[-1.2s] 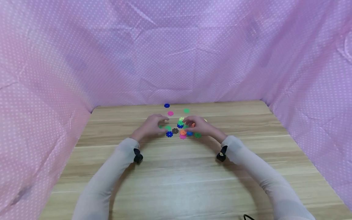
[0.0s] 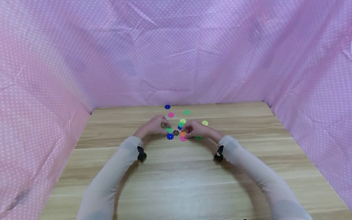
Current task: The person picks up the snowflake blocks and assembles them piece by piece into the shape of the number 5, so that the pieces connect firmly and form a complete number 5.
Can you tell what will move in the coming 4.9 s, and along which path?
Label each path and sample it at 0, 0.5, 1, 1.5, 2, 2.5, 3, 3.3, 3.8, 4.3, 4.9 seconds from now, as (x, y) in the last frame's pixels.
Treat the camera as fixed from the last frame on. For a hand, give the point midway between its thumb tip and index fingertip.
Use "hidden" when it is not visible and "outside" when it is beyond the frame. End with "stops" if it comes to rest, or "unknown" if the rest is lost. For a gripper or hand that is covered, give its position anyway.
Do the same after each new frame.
green snowflake block: (169, 130) (169, 130) (170, 129) (174, 118) (177, 107) (178, 108) (178, 109) (180, 110) stops
orange snowflake block: (184, 134) (185, 134) (184, 131) (186, 117) (187, 107) (186, 108) (184, 109) (185, 110) (185, 110) (185, 110) (190, 110)
left hand: (168, 132) (168, 131) (170, 129) (172, 118) (174, 108) (175, 109) stops
right hand: (182, 136) (183, 135) (181, 131) (184, 117) (187, 105) (185, 106) (184, 107) (184, 109) stops

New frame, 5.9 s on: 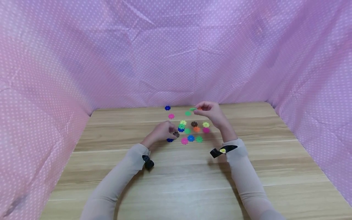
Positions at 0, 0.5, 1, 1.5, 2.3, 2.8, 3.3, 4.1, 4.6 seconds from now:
green snowflake block: (193, 110) (193, 111) (192, 111) (191, 111) (190, 111) (188, 112) stops
orange snowflake block: (200, 109) (200, 110) (199, 111) (198, 110) (196, 111) stops
brown snowflake block: (177, 134) (175, 134) (182, 119) (183, 112) stops
left hand: (176, 136) (176, 136) (180, 117) (181, 110) stops
right hand: (194, 111) (194, 112) (193, 113) (192, 112) (189, 113) (187, 113) (185, 113) stops

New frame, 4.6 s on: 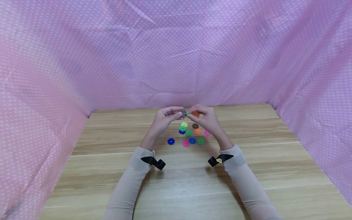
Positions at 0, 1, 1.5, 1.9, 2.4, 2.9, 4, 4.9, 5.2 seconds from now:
green snowflake block: (189, 114) (192, 114) (194, 114) stops
orange snowflake block: (196, 114) (199, 115) (201, 115) stops
dark blue snowflake block: (171, 141) (171, 141) (171, 141) (171, 141) (171, 141) (171, 141) (175, 129) (183, 112) (183, 112)
left hand: (180, 112) (176, 108) (169, 132) (170, 141) (171, 142) (171, 143) (173, 128) (180, 112) (180, 113)

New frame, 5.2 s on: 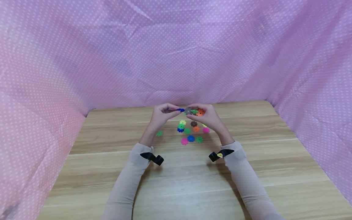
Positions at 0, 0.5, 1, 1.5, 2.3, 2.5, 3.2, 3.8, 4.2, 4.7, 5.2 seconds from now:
dark blue snowflake block: (181, 110) (182, 111) (182, 111) (182, 112) (186, 112) (186, 113) (196, 109) stops
left hand: (178, 111) (178, 110) (178, 110) (179, 112) (182, 112) (181, 111) (182, 130) (185, 143) (185, 144) (184, 144) (183, 140)
right hand: (186, 112) (186, 113) (185, 114) (185, 115) (183, 115) (186, 115) (195, 111) stops

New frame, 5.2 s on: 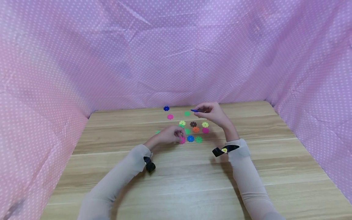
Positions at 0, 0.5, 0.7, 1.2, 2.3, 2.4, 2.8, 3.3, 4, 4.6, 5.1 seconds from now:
pink snowflake block: (183, 140) (182, 118) (182, 111) (184, 108) (185, 110) (185, 110) (185, 110) (185, 110) (185, 111) (185, 112) (185, 114)
left hand: (182, 140) (181, 117) (181, 110) (183, 107) (183, 109) (183, 109) (183, 109) (183, 109) (184, 110) stops

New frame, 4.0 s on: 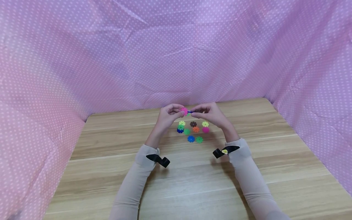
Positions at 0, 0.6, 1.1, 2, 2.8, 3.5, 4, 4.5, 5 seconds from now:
green snowflake block: hidden hidden hidden hidden (202, 121) (208, 123) (212, 126) stops
orange snowflake block: hidden hidden hidden hidden (206, 127) (210, 128) (213, 131) (215, 132) (216, 132)
brown snowflake block: hidden hidden hidden hidden (198, 117) (205, 119) (209, 121) stops
dark blue snowflake block: (190, 112) (190, 114) (190, 115) (188, 114) (195, 113) (203, 114) (207, 116) stops
pink snowflake block: (184, 111) (184, 113) (185, 114) (185, 113) (192, 107) (199, 109) (204, 112) stops
left hand: (183, 110) (184, 112) (184, 113) (182, 111) (180, 108) (178, 114) (181, 126) (188, 133) (189, 134)
right hand: (191, 114) (190, 115) (190, 116) (185, 116) (190, 108) (198, 107) (203, 111) stops

